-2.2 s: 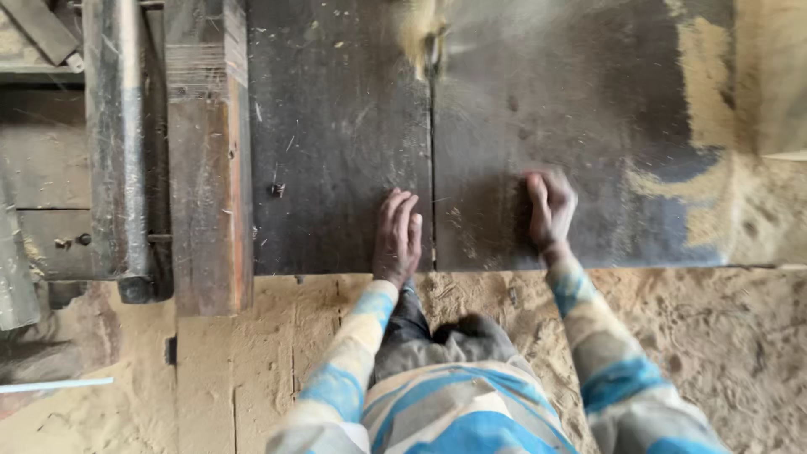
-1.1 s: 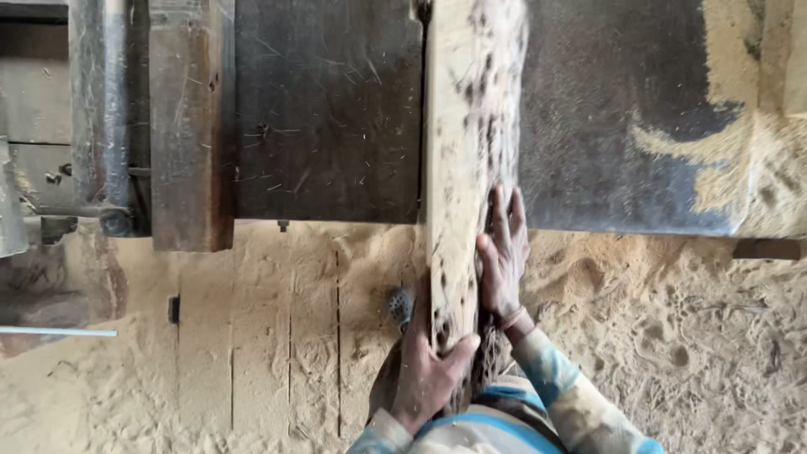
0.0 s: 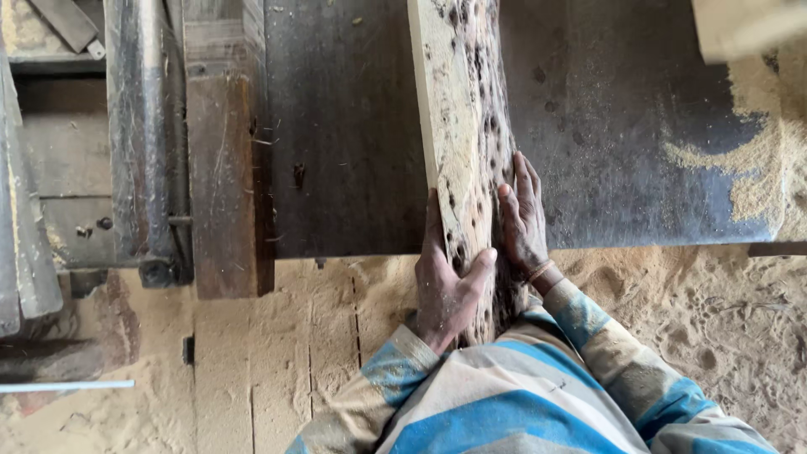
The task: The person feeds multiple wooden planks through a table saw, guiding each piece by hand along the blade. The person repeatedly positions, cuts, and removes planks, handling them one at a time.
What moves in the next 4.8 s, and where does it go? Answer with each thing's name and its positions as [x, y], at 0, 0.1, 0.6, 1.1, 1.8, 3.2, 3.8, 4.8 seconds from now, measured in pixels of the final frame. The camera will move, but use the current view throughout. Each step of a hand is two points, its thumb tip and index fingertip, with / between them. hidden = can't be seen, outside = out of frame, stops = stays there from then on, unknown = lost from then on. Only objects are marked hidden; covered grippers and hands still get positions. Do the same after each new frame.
rough worm-holed timber slab: [464, 145] [462, 133] [461, 82] [471, 121] [482, 76] hidden hidden hidden
thick pale plank with dark holey end: [750, 25] [750, 25] [750, 25] [750, 25] [750, 25] outside [799, 90] [455, 439]
left hand: [486, 253]/[431, 192] [487, 235]/[431, 174] [474, 155]/[427, 94] [487, 203]/[431, 154] [491, 172]/[441, 114] [465, 198]/[432, 173] [486, 197]/[462, 163] [417, 336]/[453, 311]
right hand: [503, 189]/[518, 152] [505, 186]/[520, 151] [500, 128]/[514, 98] [512, 145]/[525, 121] [531, 118]/[525, 103] [806, 28]/outside [720, 82]/outside [421, 318]/[516, 241]

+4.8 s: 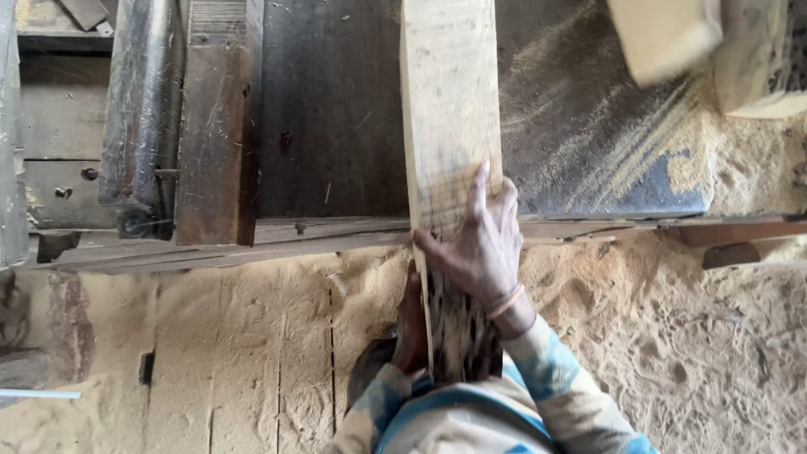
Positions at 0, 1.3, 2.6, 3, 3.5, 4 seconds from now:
thick pale plank with dark holey end: [454, 170] [453, 99] [449, 86] [448, 72] [450, 31] [446, 12]
left hand: [412, 277]/[444, 263] [431, 103]/[411, 86] [472, 178]/[433, 119] [469, 137]/[428, 83] [453, 68]/[429, 26] [433, 85]/[415, 61]
right hand: [417, 232]/[497, 163] [496, 136]/[495, 124] [524, 132]/[509, 111] [516, 90]/[499, 77] [510, 31]/[496, 19] outside

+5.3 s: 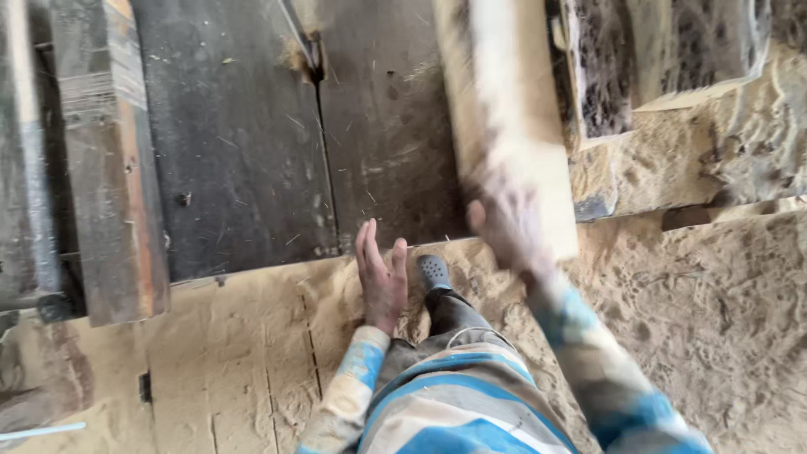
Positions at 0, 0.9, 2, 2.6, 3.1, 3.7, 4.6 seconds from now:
pale plank with dark bark edge: [507, 113] [369, 235] [343, 80] [345, 78] [341, 42] [371, 54] [353, 184]
left hand: [401, 242]/[372, 220] [400, 401]/[331, 339] [350, 185]/[301, 159] [355, 186]/[319, 166] [331, 142]/[296, 121] [357, 204]/[308, 179] [394, 346]/[324, 297]
right hand: [483, 214]/[487, 176] [377, 302]/[423, 257] [351, 153]/[381, 104] [365, 119]/[395, 95] [345, 25]/[373, 8] [372, 41]/[392, 15] [378, 291]/[402, 257]

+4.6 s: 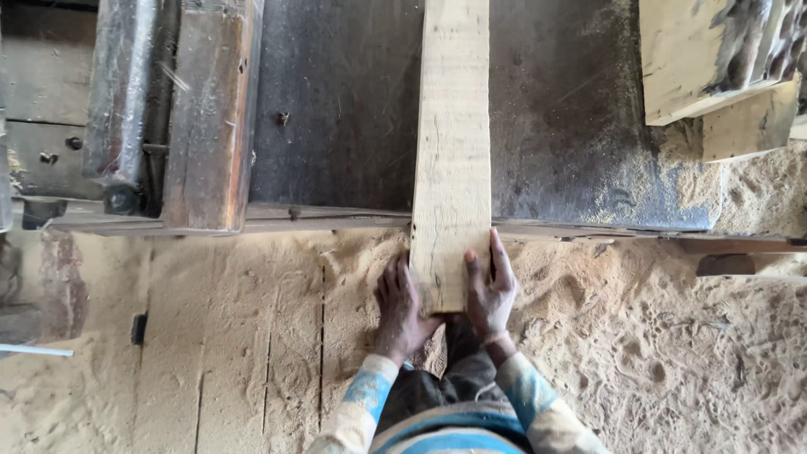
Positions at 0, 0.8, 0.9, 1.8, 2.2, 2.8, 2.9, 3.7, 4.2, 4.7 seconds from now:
pale plank with dark bark edge: [453, 151] [455, 22] [454, 18] [476, 149] [447, 163] [447, 64] [447, 43] hidden hidden hidden
pale tapered plank with grey stain: [700, 53] [700, 53] [700, 53] [700, 53] [700, 53] [700, 53] [700, 53] [700, 53] [661, 42] [545, 182]
left hand: [458, 316]/[402, 249] [454, 101]/[400, 53] [450, 108]/[403, 66] [471, 322]/[440, 255] [461, 334]/[422, 269] [450, 191]/[422, 130] [450, 157]/[422, 95] [444, 159]/[429, 125] [442, 237]/[414, 206] [443, 276]/[459, 275]
right hand: [469, 252]/[494, 227] [479, 20]/[497, 7] outside [481, 262]/[498, 236] [461, 276]/[474, 250] [478, 123]/[473, 112] [479, 90]/[470, 83] [676, 76]/[771, 43] [657, 53]/[709, 30] [562, 286]/[574, 267]

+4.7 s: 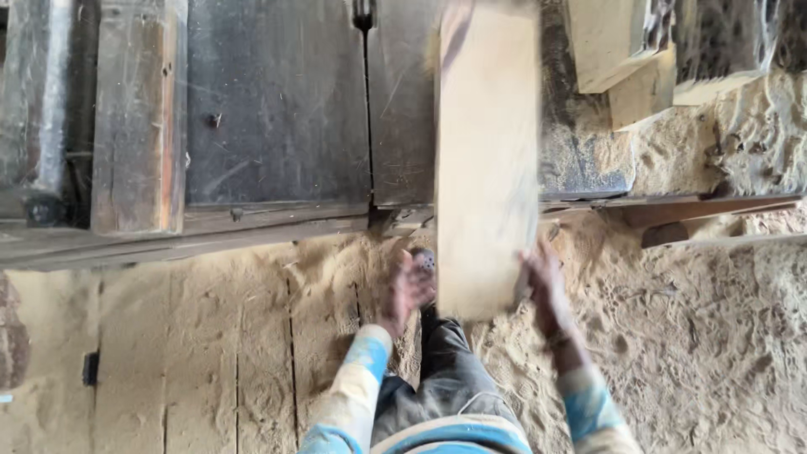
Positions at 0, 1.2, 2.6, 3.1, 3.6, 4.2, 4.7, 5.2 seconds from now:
pale tapered plank with grey stain: [487, 158] [402, 129] [405, 16] [406, 140] [383, 163] [379, 92] [379, 31] [401, 18]
left hand: [404, 262]/[422, 262] [395, 287]/[368, 234] [395, 146]/[366, 122] [407, 298]/[367, 264] [391, 321]/[355, 291] [376, 234]/[350, 196] [363, 98]/[337, 62] [378, 152]/[352, 128]
right hand: [515, 251]/[526, 235] [428, 215]/[455, 194] outside [412, 258]/[433, 231] [406, 261]/[428, 235] [412, 167]/[423, 142] [406, 38]/[413, 10] [406, 6]/outside

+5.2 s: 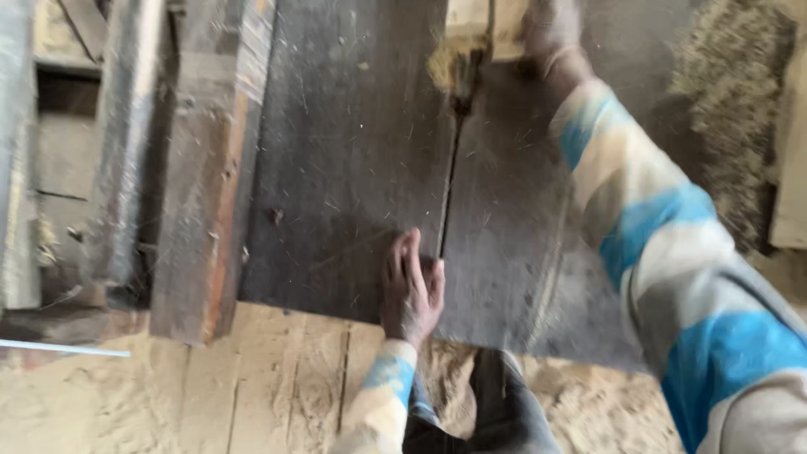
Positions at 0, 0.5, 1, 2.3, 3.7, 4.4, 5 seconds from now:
pale tapered plank with grey stain: [514, 28] [467, 334] [432, 329] [480, 46] hidden hidden hidden
wide plank with purple grain streaks: [792, 177] [792, 177] [792, 177] outside [467, 281] [488, 238] [497, 174]
left hand: [442, 260]/[414, 227] outside/[409, 419] [419, 437]/[408, 405] [440, 270]/[426, 255] [415, 395]/[425, 367] [403, 338]/[417, 314] [412, 193]/[428, 174]
right hand: [526, 14]/outside [449, 444]/[455, 417] [400, 417]/[452, 389] outside [472, 435]/[519, 408] [500, 346]/[555, 330] [513, 199]/[568, 182]

